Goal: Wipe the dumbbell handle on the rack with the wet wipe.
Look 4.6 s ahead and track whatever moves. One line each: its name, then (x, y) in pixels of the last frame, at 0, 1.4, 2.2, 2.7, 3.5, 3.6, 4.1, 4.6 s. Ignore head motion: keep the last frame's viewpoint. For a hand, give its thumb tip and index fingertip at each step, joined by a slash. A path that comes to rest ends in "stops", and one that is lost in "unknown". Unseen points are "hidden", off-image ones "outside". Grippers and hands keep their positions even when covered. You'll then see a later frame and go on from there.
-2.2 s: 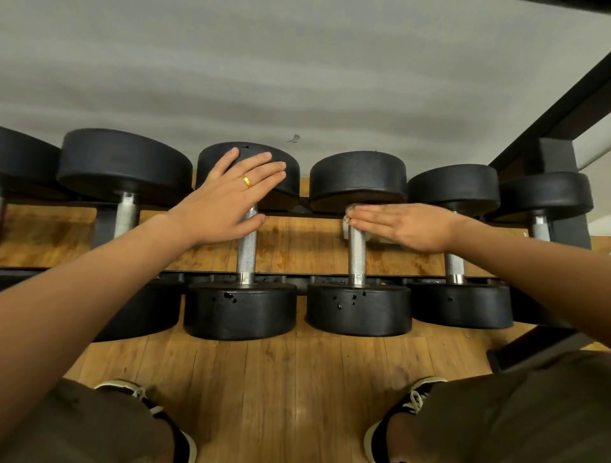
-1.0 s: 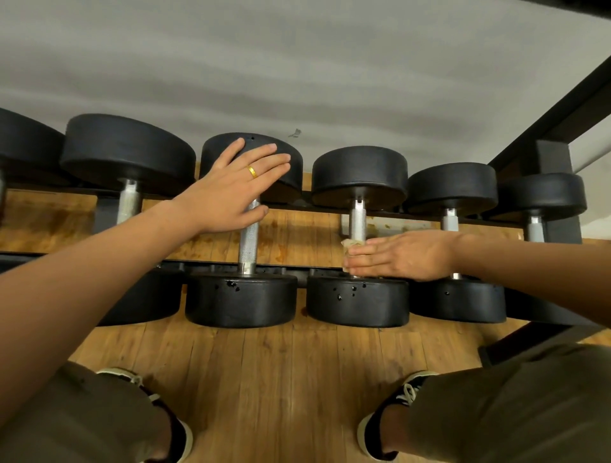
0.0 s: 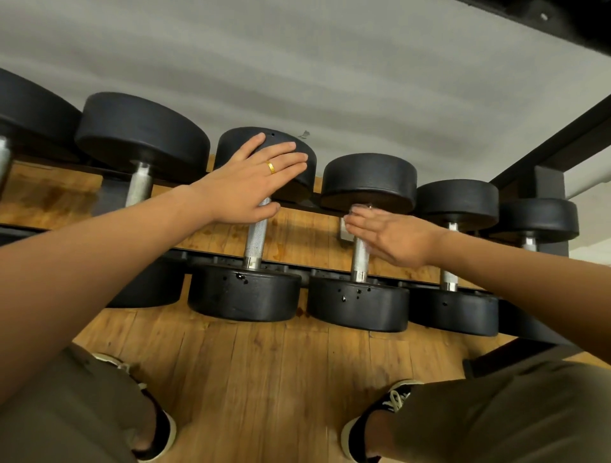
crumpled stained wet wipe: (354, 212) (289, 218) (281, 209) (270, 207) (273, 209) (273, 212) (274, 212) (272, 219)
left hand: (281, 200)/(302, 157) (164, 177)/(179, 132) (179, 162)/(191, 128) (191, 157)/(194, 131) stops
right hand: (364, 245)/(345, 223) (295, 213)/(289, 203) (276, 212)/(280, 206) (272, 205)/(273, 197) (271, 204)/(272, 196) (271, 206)/(270, 198) (272, 203)/(274, 196) (272, 211)/(270, 203)

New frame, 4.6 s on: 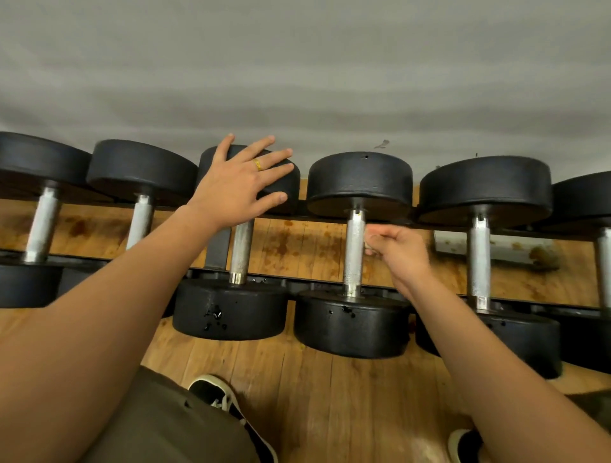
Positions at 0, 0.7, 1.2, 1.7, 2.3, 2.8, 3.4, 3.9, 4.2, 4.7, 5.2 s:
crumpled stained wet wipe: (368, 243) (368, 289) (374, 249) (364, 240) (368, 284) (367, 269) (358, 244) (360, 283) (357, 280) (361, 226) (355, 242)
right hand: (366, 235)/(364, 227) (364, 286)/(360, 278) (371, 250)/(375, 241) (363, 236)/(361, 232) (363, 279)/(363, 275) (364, 272)/(365, 267) (358, 244)/(356, 241) (357, 285)/(360, 280) (354, 282)/(357, 278) (362, 224)/(364, 220) (357, 241)/(355, 234)

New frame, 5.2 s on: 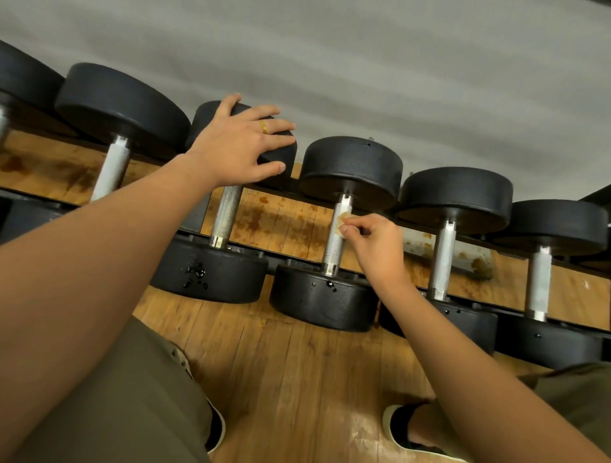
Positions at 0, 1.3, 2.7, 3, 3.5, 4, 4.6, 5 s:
crumpled stained wet wipe: (342, 224) (324, 233) (324, 237) (327, 203) (327, 206) (318, 240) (320, 254) (325, 235)
right hand: (344, 224)/(343, 217) (369, 251)/(329, 231) (367, 259)/(322, 248) (353, 227)/(324, 204) (351, 237)/(315, 220) (347, 257)/(309, 244) (346, 266)/(312, 263) (329, 232)/(318, 220)

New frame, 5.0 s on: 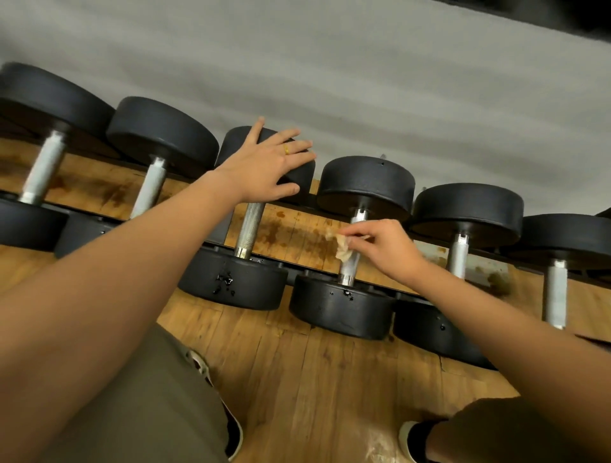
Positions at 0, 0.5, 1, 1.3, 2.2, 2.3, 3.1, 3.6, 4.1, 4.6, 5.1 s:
crumpled stained wet wipe: (342, 246) (344, 246) (334, 233) (322, 226) (221, 202) (207, 203) (244, 197) (245, 194) (247, 196) (239, 219) (230, 243)
left hand: (300, 183)/(313, 150) (348, 243)/(347, 218) (327, 217)/(331, 222) (309, 208)/(309, 207) (218, 197)/(223, 190) (204, 198)/(208, 190) (243, 197)/(251, 189) (245, 197)/(252, 190) (248, 193)/(252, 186) (241, 213)/(247, 208) (232, 238)/(238, 233)
right hand: (345, 244)/(335, 232) (350, 243)/(356, 236) (340, 237)/(339, 230) (336, 223)/(339, 228) (334, 193)/(316, 174) (324, 187)/(310, 163) (332, 200)/(319, 188) stops

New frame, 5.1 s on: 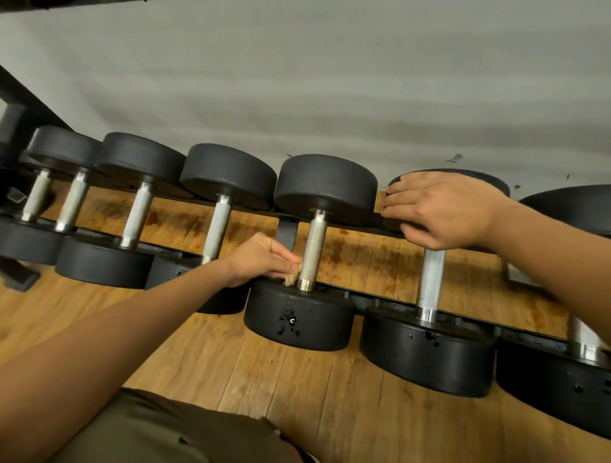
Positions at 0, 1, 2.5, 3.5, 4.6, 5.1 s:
crumpled stained wet wipe: (292, 275) (310, 220) (296, 281) (314, 224) (300, 282) (324, 227)
left hand: (294, 269)/(300, 263) (310, 221)/(312, 211) (297, 280)/(303, 273) (318, 219)/(317, 212) (306, 278)/(305, 273) (306, 241)/(320, 224)

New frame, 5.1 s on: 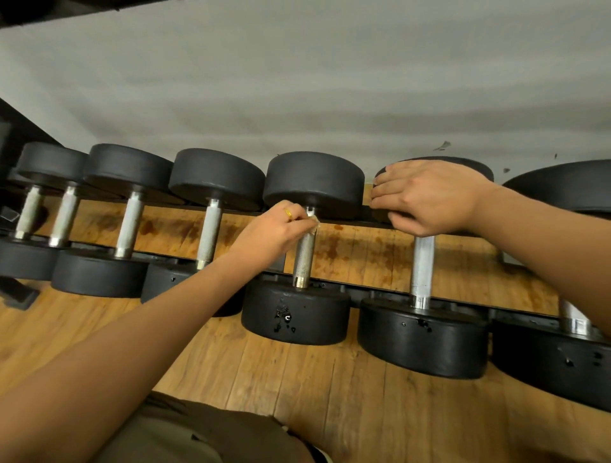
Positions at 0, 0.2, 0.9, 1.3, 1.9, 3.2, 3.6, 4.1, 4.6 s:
crumpled stained wet wipe: (314, 223) (316, 224) (289, 233) hidden hidden hidden hidden hidden hidden
left hand: (298, 238)/(310, 221) (265, 244)/(309, 221) (281, 260)/(314, 247) (276, 254)/(317, 246) (278, 256)/(323, 243) (293, 253)/(331, 249) (286, 255)/(328, 264) (282, 263)/(325, 268) (281, 264)/(320, 258)

